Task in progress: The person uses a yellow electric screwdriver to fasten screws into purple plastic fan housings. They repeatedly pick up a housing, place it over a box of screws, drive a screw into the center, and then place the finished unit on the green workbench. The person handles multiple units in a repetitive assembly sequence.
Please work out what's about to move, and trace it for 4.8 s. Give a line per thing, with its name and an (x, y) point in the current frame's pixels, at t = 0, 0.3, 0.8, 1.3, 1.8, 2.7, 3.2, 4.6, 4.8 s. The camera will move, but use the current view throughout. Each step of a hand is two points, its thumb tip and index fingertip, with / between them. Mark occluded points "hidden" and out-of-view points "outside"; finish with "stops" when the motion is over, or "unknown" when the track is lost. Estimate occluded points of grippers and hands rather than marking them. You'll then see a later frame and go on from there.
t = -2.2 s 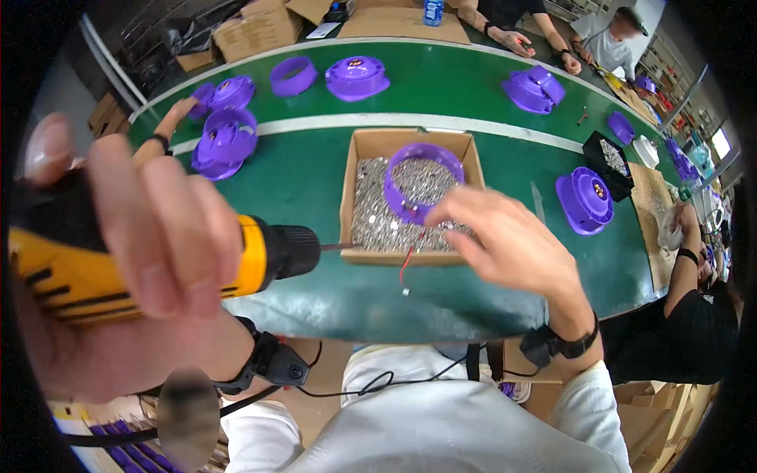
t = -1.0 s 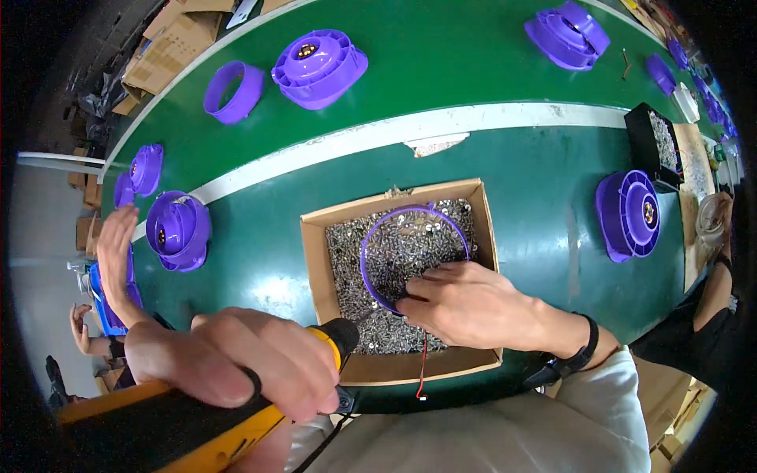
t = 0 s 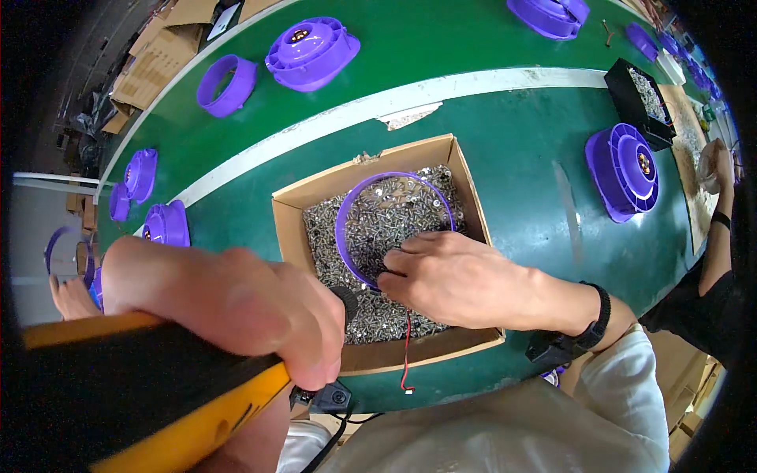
yellow electric screwdriver: (172, 384) (182, 421) (181, 427) (203, 438) (224, 440) (101, 449) hidden hidden hidden
purple plastic ring with wire: (395, 232) (396, 230) (393, 233) (395, 232) (396, 231) (388, 235) (393, 233) (395, 14) (432, 6)
left hand: outside/(244, 303) outside/(306, 425) outside/(272, 431) (287, 459)/(242, 395) (376, 454)/(325, 409) outside/(151, 390) unknown
right hand: (409, 297)/(406, 284) (412, 296)/(410, 284) (413, 297)/(407, 284) (412, 295)/(408, 285) (410, 295)/(407, 285) (403, 297)/(405, 282) (394, 300)/(403, 282) (410, 11)/(413, 10) (360, 34)/(348, 22)

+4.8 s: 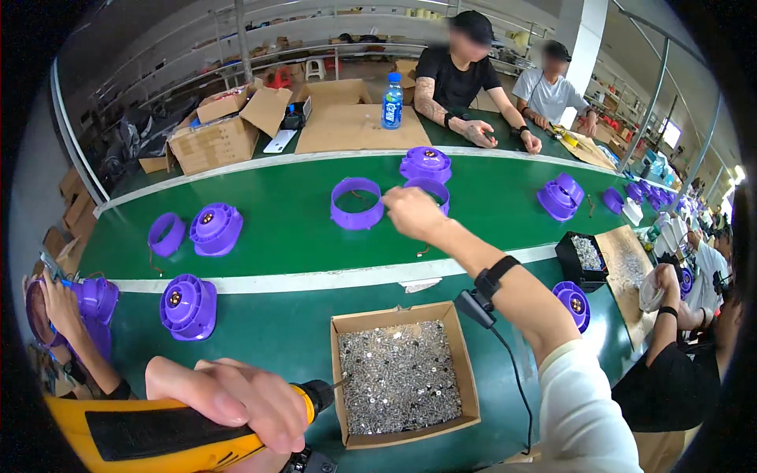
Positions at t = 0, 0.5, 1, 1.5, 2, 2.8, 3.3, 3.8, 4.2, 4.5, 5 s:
yellow electric screwdriver: (183, 428) (186, 444) (319, 418) (365, 401) (416, 394) (411, 371) (429, 352) (435, 359) (368, 351) (405, 380) (427, 379)
purple plastic ring with wire: (356, 203) (353, 218) (422, 339) (403, 339) (417, 353) (412, 351) (408, 353) stops
left hand: outside/(209, 403) outside/(202, 413) outside/(205, 420) outside/(278, 397) outside/(370, 381) (407, 407)/(413, 346) (435, 379)/(428, 330) (456, 372)/(434, 328) (410, 407)/(391, 338) (426, 415)/(407, 382) (461, 376)/(443, 396)
right hand: (393, 214)/(387, 201) (373, 225)/(368, 220) (437, 340)/(435, 329) (398, 399)/(395, 381) (413, 399)/(411, 392) (417, 394)/(423, 391) (417, 396)/(424, 392) (417, 398)/(421, 391) (423, 394)/(424, 390) (420, 397)/(426, 391) (419, 395)/(418, 391)

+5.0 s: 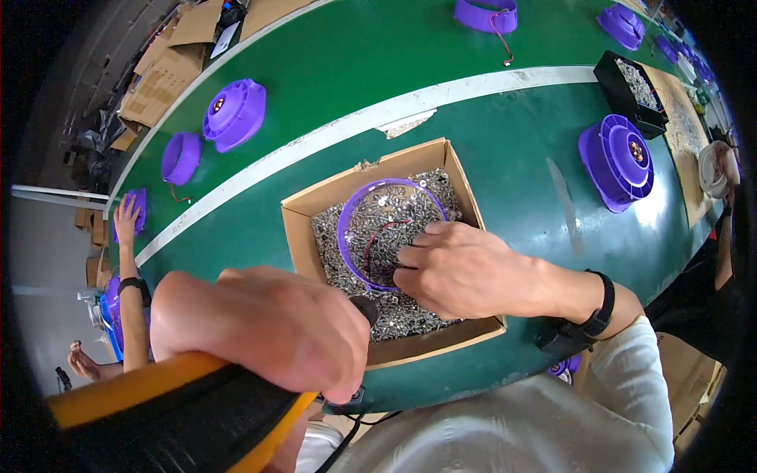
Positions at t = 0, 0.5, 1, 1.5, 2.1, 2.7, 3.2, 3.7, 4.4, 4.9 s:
yellow electric screwdriver: (207, 408) (207, 400) (143, 414) (121, 454) (135, 429) (129, 431) (120, 449) (175, 439) (189, 463) outside
purple plastic ring with wire: (393, 234) (392, 233) (395, 232) (415, 224) (404, 226) (383, 87) outside stops
left hand: (297, 410)/(323, 402) (288, 331)/(337, 338) (104, 395)/(174, 394) (89, 437)/(133, 435) outside/(104, 399) (135, 460)/(121, 412) outside/(120, 425) unknown
right hand: (420, 290)/(422, 282) (423, 290)/(428, 280) (420, 295)/(422, 277) (407, 286)/(368, 235) (381, 274)/(385, 256) (361, 74)/(367, 67) (391, 91)/(392, 86) (500, 139)/(503, 120) (620, 219)/(629, 187) (526, 290)/(524, 293)

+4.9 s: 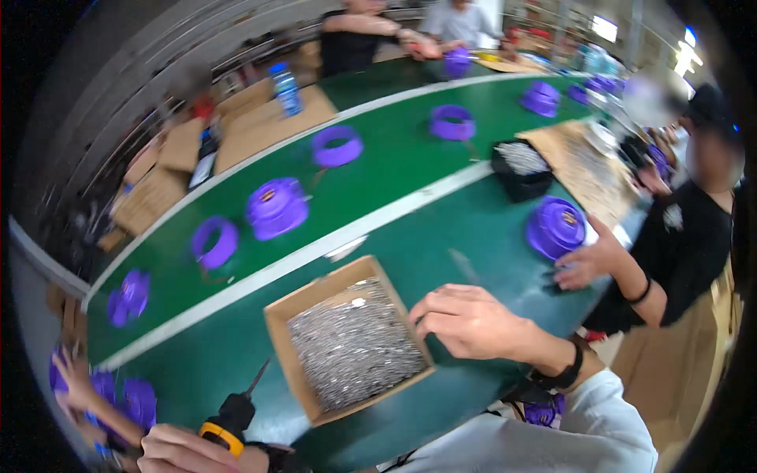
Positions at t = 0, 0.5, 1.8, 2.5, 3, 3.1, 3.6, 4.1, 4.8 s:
yellow electric screwdriver: (222, 435) (167, 455) (179, 292) (230, 316) (232, 332) (212, 370) (239, 407) (282, 378) (293, 353)
purple plastic ring with wire: (214, 242) (214, 242) (337, 346) (362, 317) (365, 314) (344, 321) (349, 327) stops
right hand: (435, 332)/(431, 332) (258, 260)/(254, 253) (362, 349)/(359, 338) (378, 336)/(370, 329) (373, 358)/(370, 348) (373, 360)/(373, 350) (368, 368)/(374, 357) (370, 368)/(370, 362) (372, 365)/(369, 361)

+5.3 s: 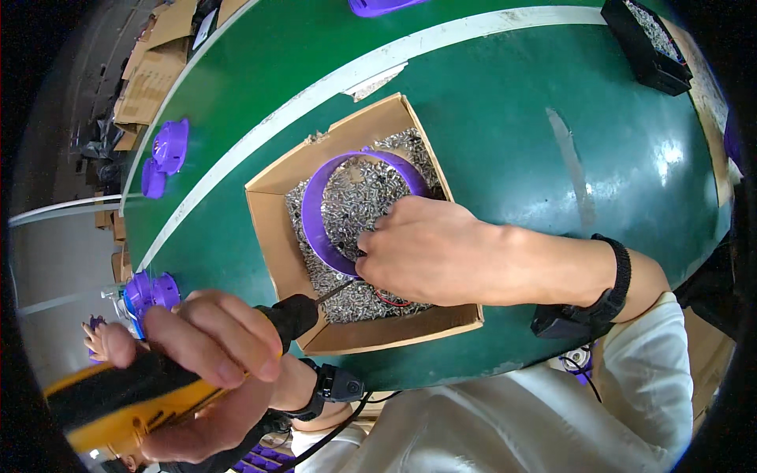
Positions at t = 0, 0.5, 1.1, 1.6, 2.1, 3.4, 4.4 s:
yellow electric screwdriver: (160, 390) (181, 390) (182, 393) (179, 397) (179, 397) (178, 385) (161, 385)
left hand: (156, 463)/(108, 312) (165, 468)/(115, 324) (160, 468)/(114, 349) outside/(105, 329) (171, 460)/(123, 347) outside/(141, 321) (135, 472)/(111, 305)

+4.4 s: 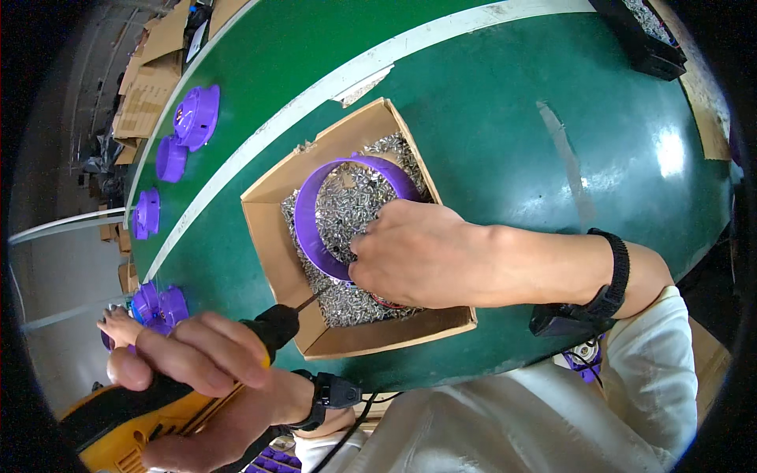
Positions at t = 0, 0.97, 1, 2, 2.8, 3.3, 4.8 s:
yellow electric screwdriver: (172, 402) (200, 420) (199, 422) (227, 420) (166, 412) (199, 387) (221, 395)
purple plastic ring with wire: (358, 219) (357, 220) (357, 221) (359, 219) (362, 220) (311, 264) (262, 50)
left hand: (153, 472)/(125, 342) (174, 468)/(128, 367) (175, 468)/(129, 370) outside/(186, 411) (181, 438)/(147, 352) (202, 398)/(191, 347) (229, 407)/(217, 351)
right hand: (385, 283)/(390, 276) (382, 287)/(389, 280) (382, 287)/(389, 280) (383, 284)/(398, 280) (383, 288)/(391, 268) (334, 316)/(336, 300) (237, 76)/(236, 61)

